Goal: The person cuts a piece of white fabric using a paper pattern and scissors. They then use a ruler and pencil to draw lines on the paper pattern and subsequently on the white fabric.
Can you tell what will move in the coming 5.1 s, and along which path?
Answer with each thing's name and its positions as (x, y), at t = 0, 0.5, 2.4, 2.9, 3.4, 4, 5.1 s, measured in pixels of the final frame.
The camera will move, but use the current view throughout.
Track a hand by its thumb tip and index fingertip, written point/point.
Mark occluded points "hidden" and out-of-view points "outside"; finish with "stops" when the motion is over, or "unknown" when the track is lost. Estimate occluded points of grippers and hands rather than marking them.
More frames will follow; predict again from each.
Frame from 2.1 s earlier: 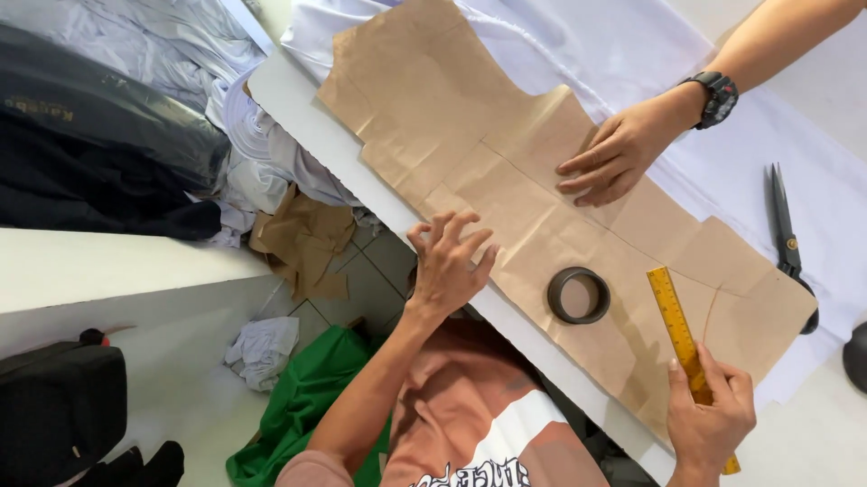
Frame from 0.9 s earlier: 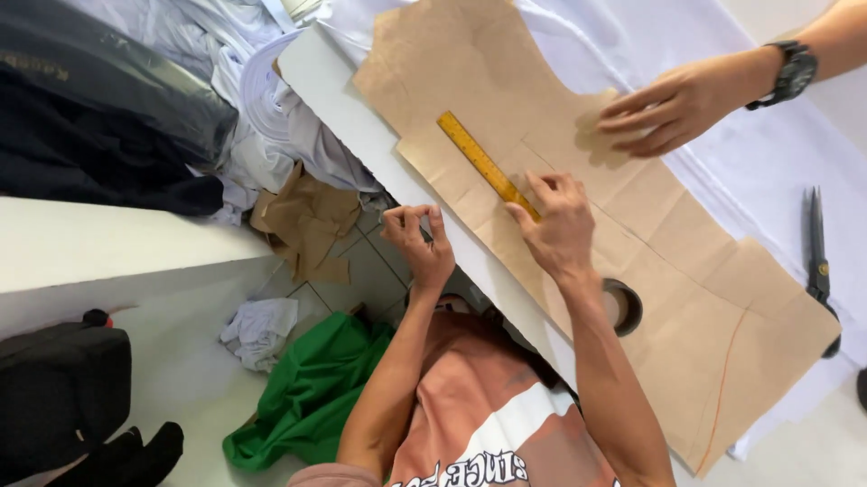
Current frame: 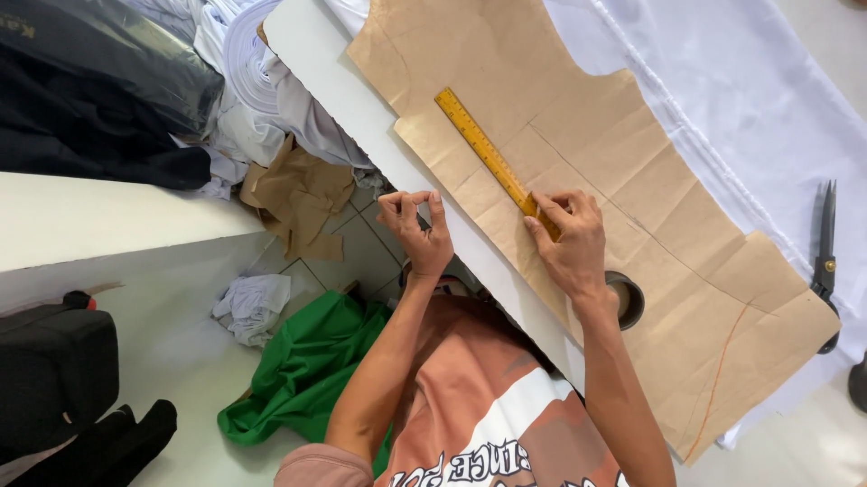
yellow ruler: (499, 164) (496, 165) (520, 176) (520, 176) (520, 176) (520, 176) (513, 173)
yellow pencil: hidden hidden outside (575, 365) (566, 318) (453, 281) (468, 251)
left hand: (430, 191)/(432, 208) (432, 191)/(431, 208) (596, 358)/(593, 360) (615, 364)/(613, 361) (583, 340)/(581, 355) (458, 311)/(446, 282) (470, 274)/(466, 245)
right hand: (528, 218)/(534, 193) (529, 216)/(533, 192) outside/(857, 459) (785, 394)/(797, 385) (770, 345)/(779, 341) (566, 202)/(543, 187) (542, 211)/(504, 171)

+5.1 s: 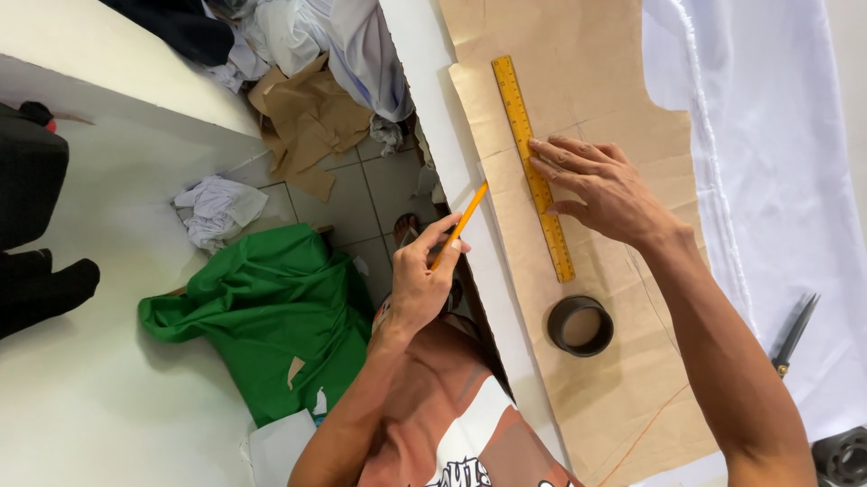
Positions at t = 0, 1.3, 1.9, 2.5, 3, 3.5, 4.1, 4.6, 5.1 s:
yellow ruler: (532, 168) (532, 168) (532, 168) (531, 165) (531, 166) (525, 163) (526, 160) (560, 174) (589, 188)
yellow pencil: (461, 223) (479, 220) (479, 217) (479, 240) (469, 219) (469, 181) (438, 110) (413, 172) (408, 135)
left hand: (454, 246)/(461, 217) (482, 220)/(488, 192) (478, 223)/(487, 192) (477, 245)/(492, 228) (466, 224)/(483, 209) (457, 186)/(474, 178) (414, 128)/(431, 115) (388, 190)/(399, 174) (380, 160)/(396, 157)
right hand: (545, 215)/(526, 160) (548, 215)/(527, 164) (545, 212)/(525, 162) (547, 213)/(524, 163) (544, 213)/(523, 162) (541, 210)/(522, 163) (541, 209)/(524, 163) (563, 224)/(555, 173) (555, 222)/(598, 188)

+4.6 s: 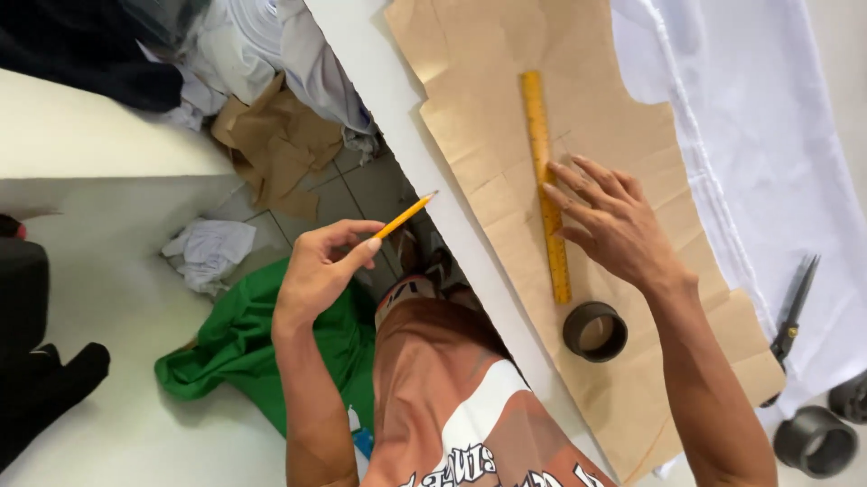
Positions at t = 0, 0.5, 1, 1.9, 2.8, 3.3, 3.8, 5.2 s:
yellow ruler: (546, 187) (584, 200) (583, 198) (578, 209) stops
yellow pencil: (400, 221) (388, 185) (423, 159) (448, 175) (447, 180) (450, 175) (457, 177) (457, 170)
left hand: (379, 245)/(386, 226) (364, 218)/(380, 208) (405, 168)/(418, 166) (457, 182)/(442, 196) (464, 191)/(439, 192) (467, 189)/(439, 192) stops
right hand: (557, 236)/(541, 190) (550, 237)/(586, 195) (534, 230)/(571, 200) (526, 236)/(572, 208) stops

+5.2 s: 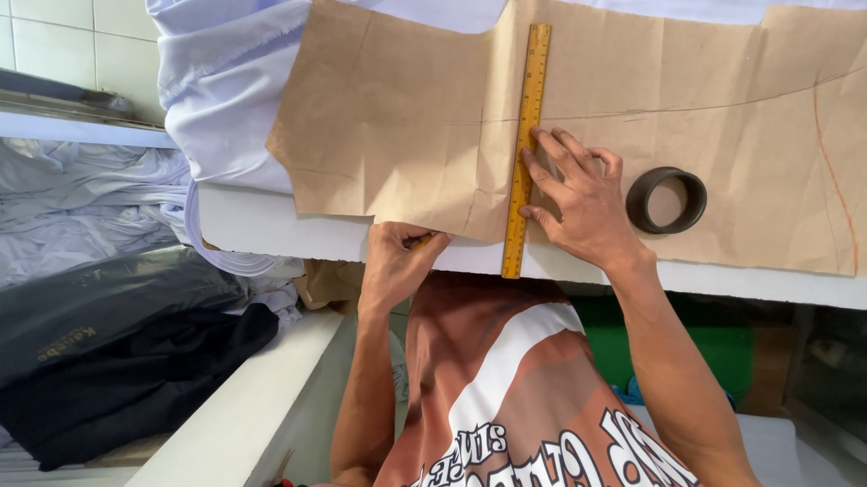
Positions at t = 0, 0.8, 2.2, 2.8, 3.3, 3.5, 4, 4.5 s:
yellow ruler: (524, 150) (542, 161) outside outside stops
yellow pencil: (419, 241) hidden (814, 206) outside (825, 240) (761, 203) (663, 207) (692, 216)
brown paper pattern: (562, 131) (562, 131) (562, 131) (562, 131) (562, 131) (562, 131) (580, 126) (717, 121)
right hand: (520, 212)/(522, 155) (498, 190)/(539, 194) outside (853, 258)/(798, 241) (802, 225)/(748, 221) (728, 203)/(738, 171) (622, 249)/(662, 166) (706, 238)/(735, 171)

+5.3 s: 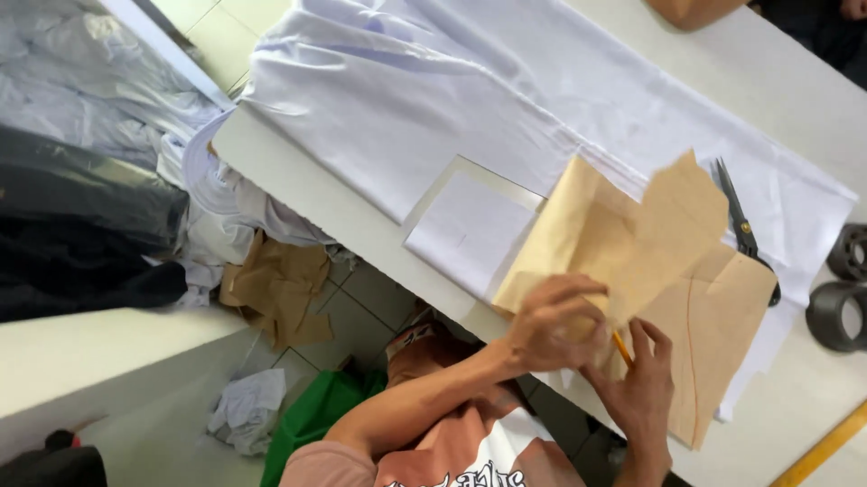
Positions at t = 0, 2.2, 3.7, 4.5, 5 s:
yellow pencil: (622, 348) outside (858, 381) stops
brown paper pattern: (643, 277) hidden (780, 319) stops
cut white fabric piece: (470, 233) (470, 233) (470, 233) (521, 272) (525, 275)
large white fabric sheet: (528, 101) (528, 101) (528, 101) (567, 92) (561, 97)
right hand: (579, 365)/(631, 323) outside (656, 296)/(665, 284) (654, 249)/(671, 241) (659, 259)/(672, 261)

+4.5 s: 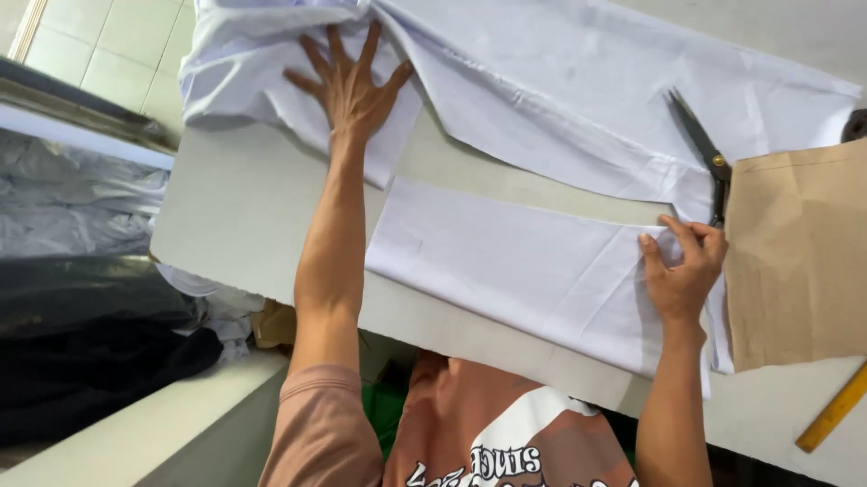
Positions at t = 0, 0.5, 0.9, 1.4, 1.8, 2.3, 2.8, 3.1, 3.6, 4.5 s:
left hand: (409, 65)/(370, 22) (408, 197)/(408, 183) (408, 199)/(405, 190) (405, 194)/(403, 190) (402, 191)/(403, 187) (407, 189)/(407, 184) stops
right hand: (645, 235)/(663, 220) (653, 245)/(667, 245) (655, 254)/(672, 255) (661, 293)/(663, 292) (649, 324)/(650, 327) (670, 245)/(691, 228) (671, 241)/(680, 237) (674, 244)/(682, 242) (673, 240)/(680, 236) (682, 238)/(683, 236)

